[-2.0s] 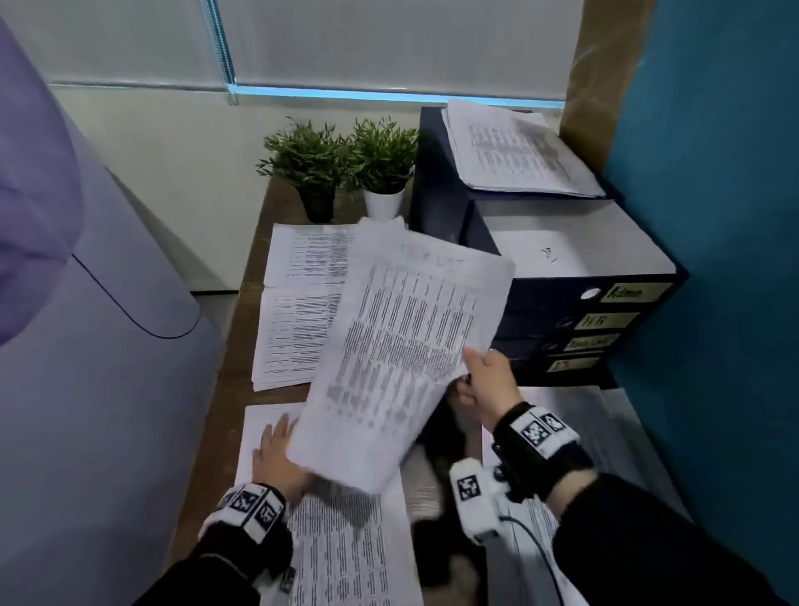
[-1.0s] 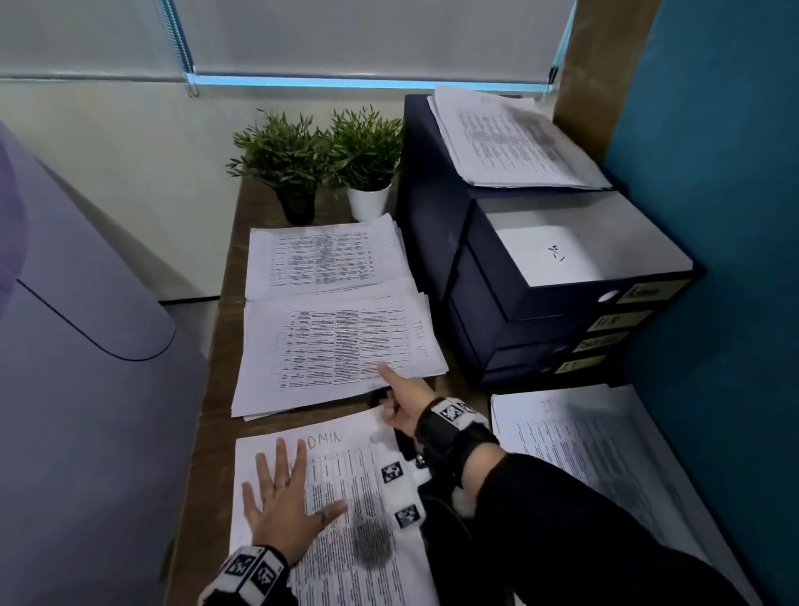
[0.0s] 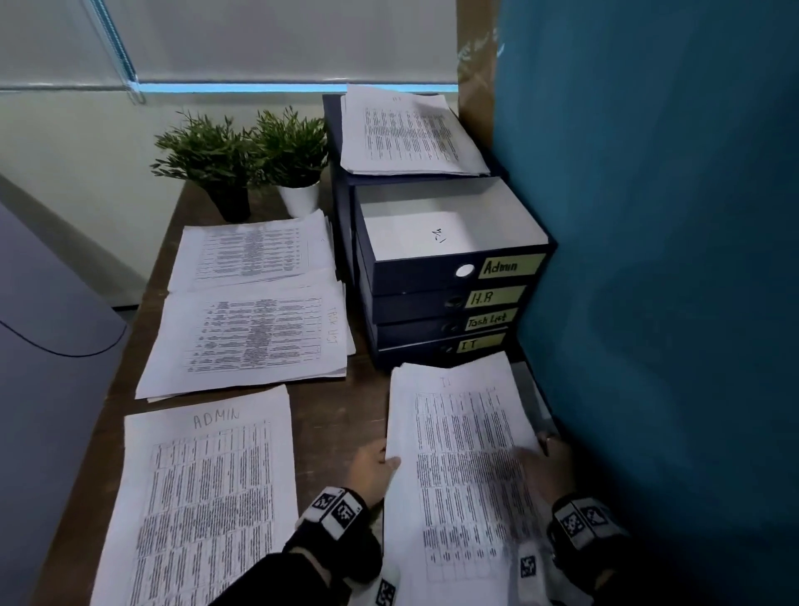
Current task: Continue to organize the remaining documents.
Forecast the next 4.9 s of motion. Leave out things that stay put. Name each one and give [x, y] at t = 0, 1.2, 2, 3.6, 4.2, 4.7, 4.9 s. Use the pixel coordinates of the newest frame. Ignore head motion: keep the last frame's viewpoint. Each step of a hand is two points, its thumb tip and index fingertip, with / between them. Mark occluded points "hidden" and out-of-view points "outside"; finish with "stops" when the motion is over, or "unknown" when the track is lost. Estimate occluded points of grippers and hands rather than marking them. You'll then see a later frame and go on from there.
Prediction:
printed sheet marked IT: [462, 475] [465, 479] [423, 412] [247, 255] stops
loose sheets marked Admin: hidden [457, 364] [457, 364] [457, 364] [457, 364] [470, 483] [472, 484]
left hand: [396, 460]/[401, 448] [390, 417]/[411, 435] [380, 424]/[387, 430] [203, 416]/[204, 413] [327, 448]/[333, 408] [424, 494]/[428, 471] [446, 492]/[448, 474]
right hand: [510, 453]/[516, 437] [515, 472]/[526, 470] [506, 370]/[503, 372] [262, 267]/[265, 270] [471, 441]/[486, 420] [507, 459]/[518, 447] [506, 469]/[515, 468]

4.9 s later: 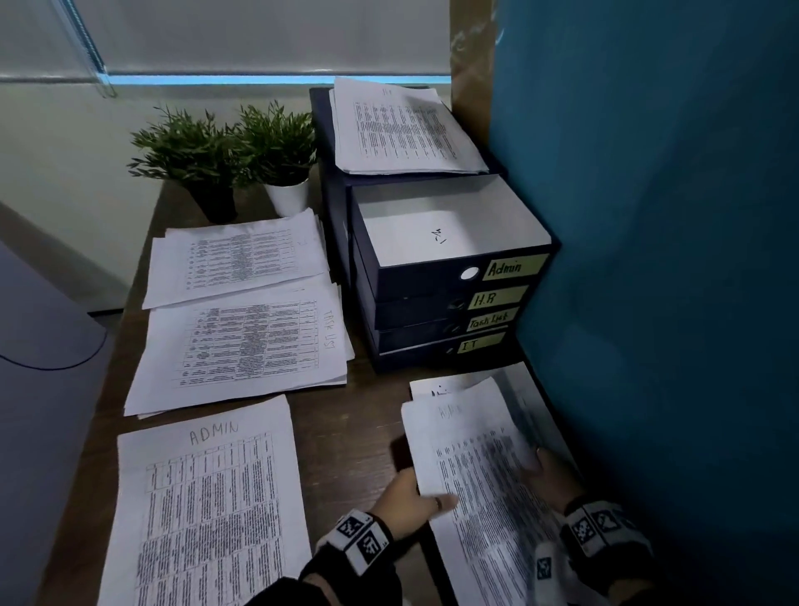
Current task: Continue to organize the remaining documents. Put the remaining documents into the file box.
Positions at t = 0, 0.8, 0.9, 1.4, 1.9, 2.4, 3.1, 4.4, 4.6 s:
loose sheets marked Admin: [481, 487] [379, 452] [332, 454] [220, 543] hidden hidden hidden hidden hidden
Admin paper stack: [206, 512] [206, 512] [206, 512] [206, 512] [236, 501] [286, 414] [276, 389] [322, 370] [334, 396]
left hand: [457, 499]/[458, 480] [325, 449]/[276, 386] [274, 449]/[220, 391] [157, 540]/[128, 520] [149, 487]/[141, 450] [217, 470]/[210, 438] [116, 455]/[96, 409] [175, 386]/[147, 338] [264, 416]/[255, 393]
right hand: [512, 469]/[520, 467] [448, 412]/[458, 395] [407, 410]/[419, 368] [292, 490]/[299, 496] [273, 463]/[277, 430] [306, 443]/[299, 421] [374, 347]/[368, 336] [384, 360]/[379, 341] [389, 396]/[382, 376]

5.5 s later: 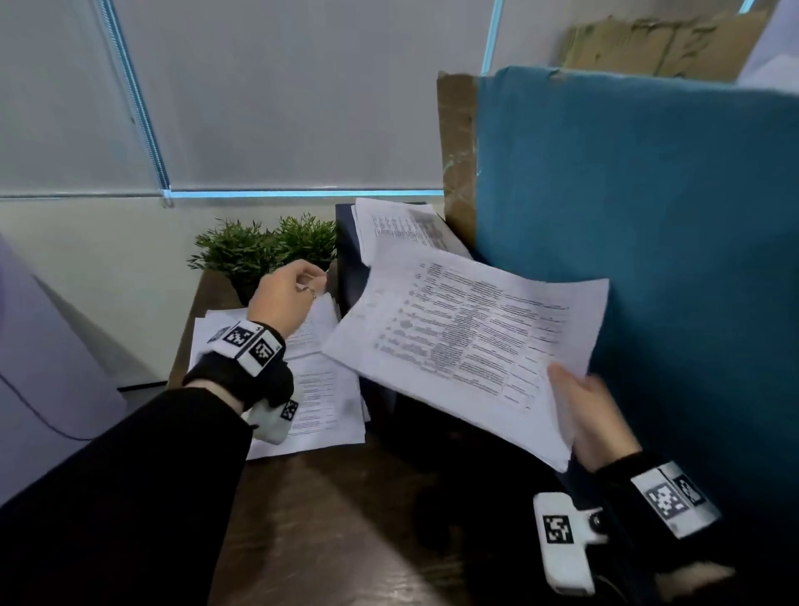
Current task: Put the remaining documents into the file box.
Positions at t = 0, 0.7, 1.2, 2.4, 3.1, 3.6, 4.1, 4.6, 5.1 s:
Admin paper stack: [468, 337] [461, 301] [432, 293] hidden hidden hidden hidden hidden hidden
HR paper stack: [402, 225] [402, 225] [402, 225] [402, 225] [402, 225] [404, 232] [408, 231] [394, 239] [341, 305]
navy drawer labeled Admin: [450, 342] [450, 342] [450, 342] [429, 281] stops
left hand: [322, 279]/[324, 280] [414, 337]/[412, 322] [408, 342]/[413, 330] [345, 495]/[299, 460] [331, 444]/[317, 427] [381, 251]/[364, 249] [363, 261]/[353, 249] [358, 268]/[371, 255] [304, 334]/[298, 311]
right hand: [544, 365]/[523, 361] [499, 326]/[489, 316] [440, 318]/[441, 307] [432, 309]/[431, 278] [451, 261]/[451, 253] [432, 259]/[464, 249] [441, 261]/[458, 256] [435, 271]/[442, 253] [392, 343]/[389, 320]

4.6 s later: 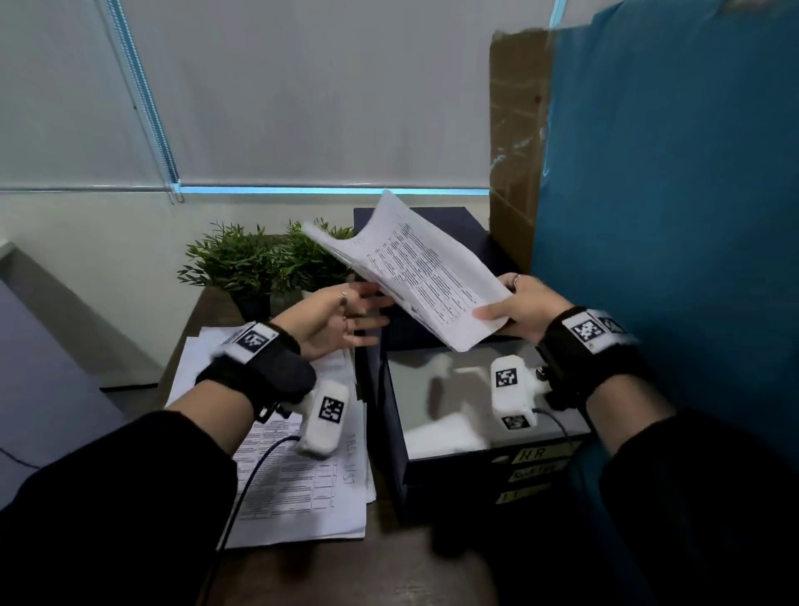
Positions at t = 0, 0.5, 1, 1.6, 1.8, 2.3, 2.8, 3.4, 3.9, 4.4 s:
HR paper stack: [418, 269] [313, 400] outside outside outside outside outside outside outside [526, 542]
left hand: [363, 312]/[383, 293] [259, 436]/[252, 399] outside outside/[28, 602] outside outside outside outside outside [203, 492]/[211, 464]
right hand: [474, 318]/[485, 295] [398, 454]/[397, 414] [331, 597]/[369, 508] [409, 573]/[404, 526] outside outside outside/[361, 577] outside outside/[433, 591] [644, 564]/[620, 566]

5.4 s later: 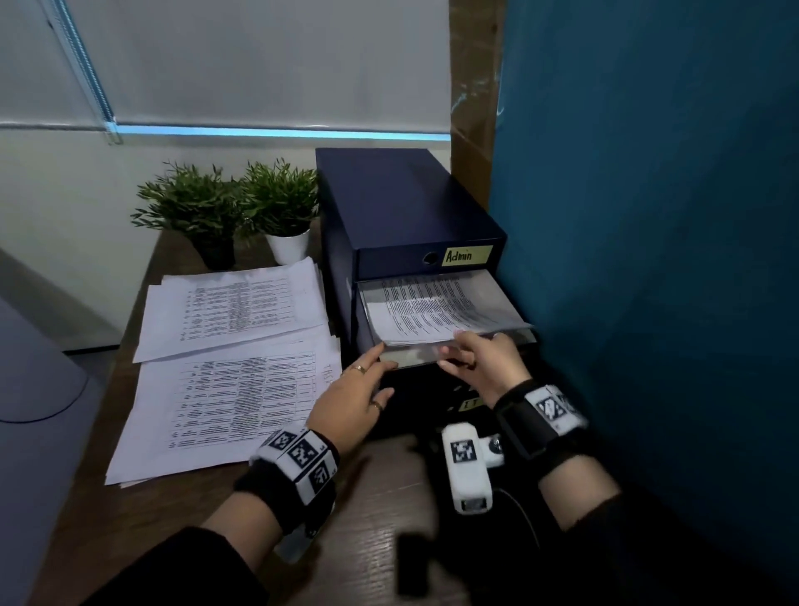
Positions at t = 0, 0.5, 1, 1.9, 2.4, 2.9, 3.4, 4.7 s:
Task List papers: [225, 406] [225, 406] [225, 406] [225, 406] [225, 406] [232, 397] [241, 437] [233, 511]
navy drawer labeled HR: [449, 362] [463, 356] [461, 352] [425, 290] [419, 288] stops
left hand: [391, 383]/[399, 356] [410, 373]/[405, 349] [450, 366]/[462, 316] [389, 337]/[377, 291] [279, 373]/[255, 338] [178, 473]/[156, 442] [152, 458]/[99, 438] [167, 468]/[152, 424]
right hand: [456, 335]/[455, 333] [492, 370]/[504, 332] [508, 352]/[513, 326] [447, 291]/[469, 269] [419, 305]/[411, 280] [309, 396]/[347, 365] [326, 430]/[333, 414] [318, 423]/[317, 412]

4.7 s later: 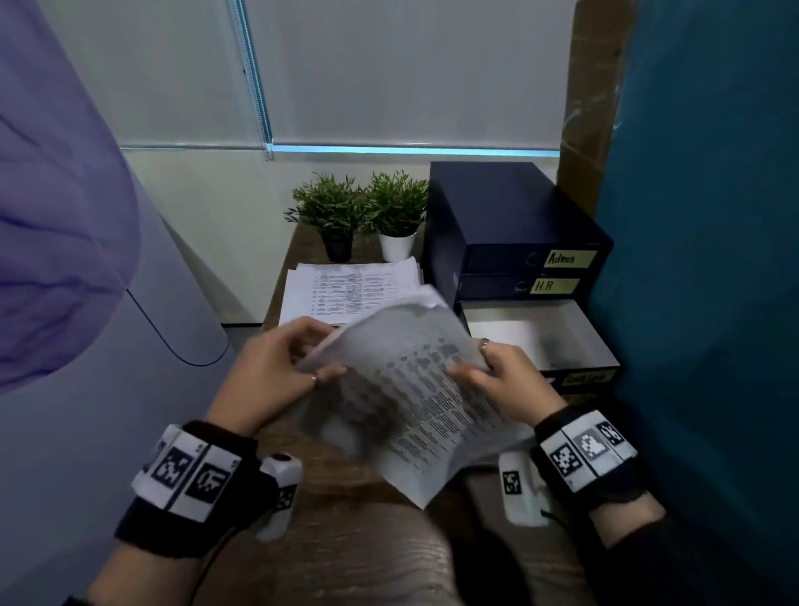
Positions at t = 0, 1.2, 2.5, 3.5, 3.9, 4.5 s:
Task List papers: [406, 394] [425, 445] [608, 383] [560, 291] [560, 291] hidden
navy drawer labeled Task List: [562, 380] [562, 380] [562, 380] [550, 379] [529, 336] [513, 306]
left hand: [349, 371]/[343, 339] [358, 418]/[412, 399] [505, 349]/[495, 324] [468, 431]/[464, 372] [425, 484]/[402, 413] [415, 467]/[397, 412]
right hand: [444, 367]/[442, 361] [468, 373]/[493, 279] [671, 437]/[652, 422] [563, 394]/[574, 371] [531, 345]/[541, 329] [487, 316]/[482, 305]

